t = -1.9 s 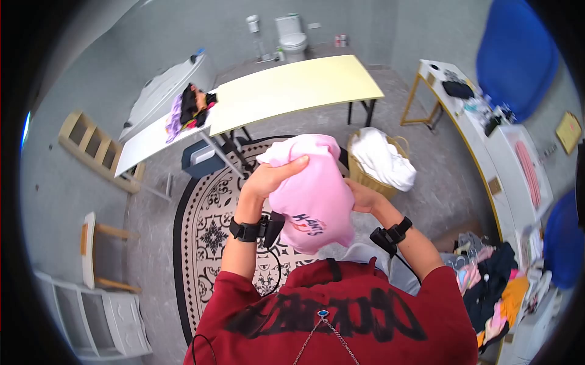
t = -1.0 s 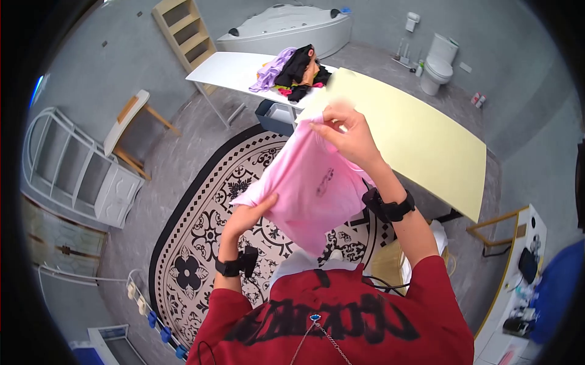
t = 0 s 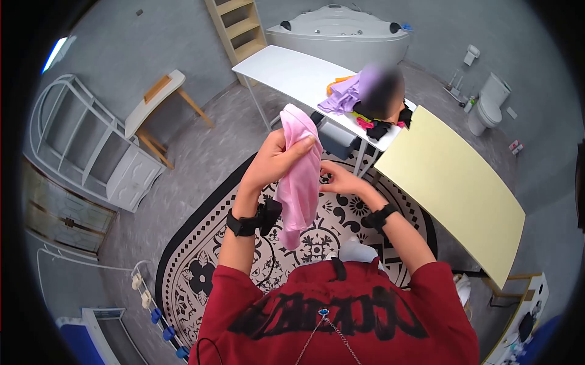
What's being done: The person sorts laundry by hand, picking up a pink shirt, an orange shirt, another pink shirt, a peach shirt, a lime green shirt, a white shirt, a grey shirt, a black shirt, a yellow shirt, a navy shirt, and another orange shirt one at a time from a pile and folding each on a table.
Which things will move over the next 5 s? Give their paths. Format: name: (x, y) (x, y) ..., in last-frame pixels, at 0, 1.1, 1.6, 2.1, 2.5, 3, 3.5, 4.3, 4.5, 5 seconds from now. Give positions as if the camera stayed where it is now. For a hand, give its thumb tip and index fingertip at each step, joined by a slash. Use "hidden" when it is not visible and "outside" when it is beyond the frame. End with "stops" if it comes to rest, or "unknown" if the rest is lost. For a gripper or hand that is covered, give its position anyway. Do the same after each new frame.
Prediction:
light pink shirt with dark lettering: (299, 178) (303, 50) (340, 55) (335, 67) (371, 85) (366, 86) stops
left hand: (311, 141)/(312, 144) (293, 84)/(288, 69) (292, 64)/(297, 64) (337, 36)/(343, 34) (378, 55)/(376, 57) (367, 98)/(377, 86) (355, 155)/(363, 159) (374, 320)/(377, 316) (373, 358)/(377, 354) outside
right hand: (319, 187)/(313, 166) (306, 7)/(299, 8) (388, 29)/(385, 26) (316, 64)/(337, 57) (358, 81)/(363, 88) (353, 118)/(356, 119) (328, 195)/(331, 201) (315, 345)/(313, 342) outside unknown

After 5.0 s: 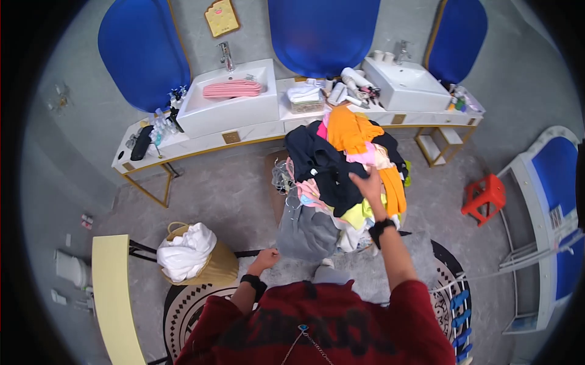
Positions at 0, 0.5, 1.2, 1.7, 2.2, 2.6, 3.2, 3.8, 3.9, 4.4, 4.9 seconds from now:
orange shirt: (349, 130) (351, 123) (321, 177) (180, 304) outside hidden hidden hidden hidden hidden hidden
left hand: (279, 257)/(277, 254) (313, 204)/(312, 201) (303, 211)/(305, 198) (213, 333)/(197, 318) outside unknown
right hand: (352, 176)/(367, 165) (357, 134)/(356, 133) (345, 128)/(330, 129) (156, 293)/(156, 300) outside outside unknown

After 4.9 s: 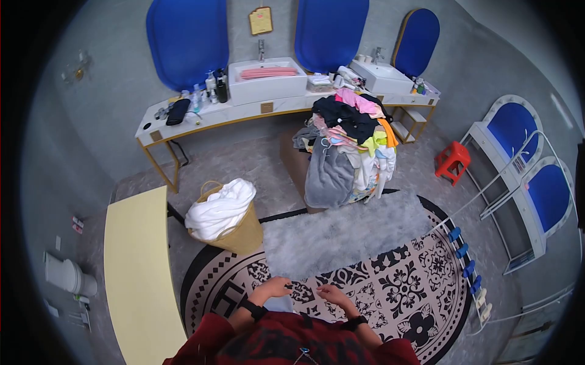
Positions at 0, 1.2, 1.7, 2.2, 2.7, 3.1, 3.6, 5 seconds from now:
pink shirt with red and blue logo: (358, 101) (354, 98) (358, 92) (344, 95) (296, 115) (276, 185) (232, 236) outside
left hand: (291, 291)/(290, 284) (352, 119)/(351, 120) (351, 92)/(353, 98) (348, 84)/(346, 84) (306, 134)/(289, 137) (271, 184)/(272, 192) (258, 262)/(260, 268) outside
right hand: (316, 293)/(317, 289) (366, 100)/(371, 93) (363, 89)/(360, 89) (355, 96)/(349, 102) (311, 103)/(300, 104) (267, 158)/(260, 169) (182, 193)/(178, 195) outside

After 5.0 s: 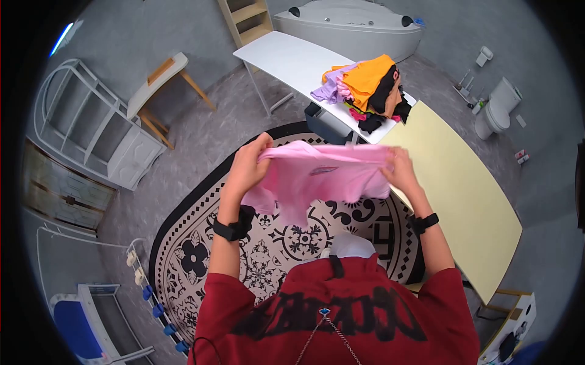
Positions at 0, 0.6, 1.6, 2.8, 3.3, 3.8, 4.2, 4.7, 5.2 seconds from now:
pink shirt with red and blue logo: (318, 178) (318, 69) (336, 41) (341, 74) (333, 78) stops
left hand: (267, 156)/(268, 147) (307, 24)/(291, 3) (329, 11)/(336, 10) (334, 76)/(340, 62) (324, 73)/(329, 70) (307, 211)/(316, 214) (322, 286)/(329, 289) outside outside
right hand: (383, 168)/(387, 164) (316, 40)/(311, 37) (308, 39)/(313, 40) (314, 82)/(324, 77) (321, 103)/(328, 103) (302, 245)/(304, 247) (290, 303)/(291, 302) outside outside

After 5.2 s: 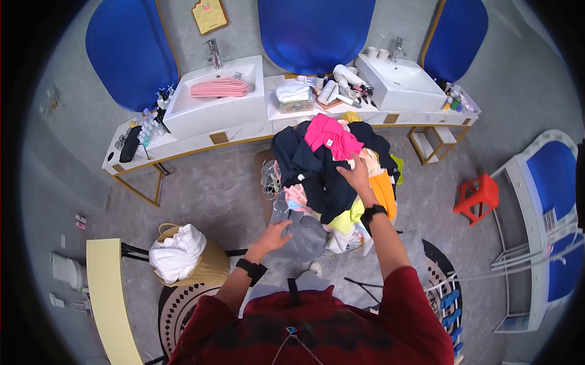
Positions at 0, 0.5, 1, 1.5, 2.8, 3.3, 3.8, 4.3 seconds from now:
hot pink shirt: (332, 137) (322, 126) (222, 223) (135, 353) hidden hidden hidden hidden
peach shirt: (370, 162) (349, 152) stops
left hand: (292, 236)/(291, 222) (297, 199)/(289, 176) (199, 247)/(197, 241) (114, 359)/(117, 359) unknown
right hand: (340, 168)/(352, 152) (335, 132)/(332, 131) (214, 160)/(214, 168) (128, 335)/(114, 325) unknown

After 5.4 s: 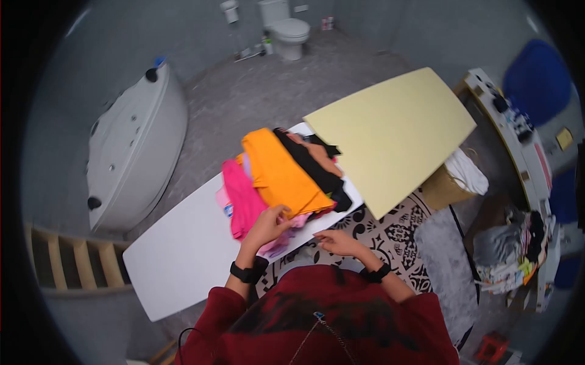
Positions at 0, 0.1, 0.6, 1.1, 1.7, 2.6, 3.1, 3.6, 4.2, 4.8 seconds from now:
peach shirt: (544, 250) (544, 250) (544, 250) (544, 250) (544, 250) (548, 245) (551, 245) (545, 235) (529, 218) (531, 216)
left hand: (292, 224)/(287, 212) (334, 238)/(331, 232) (443, 261)/(443, 253) (480, 243)/(479, 239) (523, 253)/(522, 251) (549, 246)/(546, 249) (559, 242)/(557, 240) (556, 223)/(552, 225) (551, 225)/(549, 219) (543, 204)/(543, 205)
right hand: (318, 246)/(313, 236) (346, 249)/(343, 239) (444, 276)/(445, 272) (483, 273)/(480, 273) (524, 273)/(525, 277) (545, 254)/(545, 254) (548, 253)/(552, 252) (541, 244)/(540, 242) (537, 206)/(537, 201) (520, 202)/(519, 198)

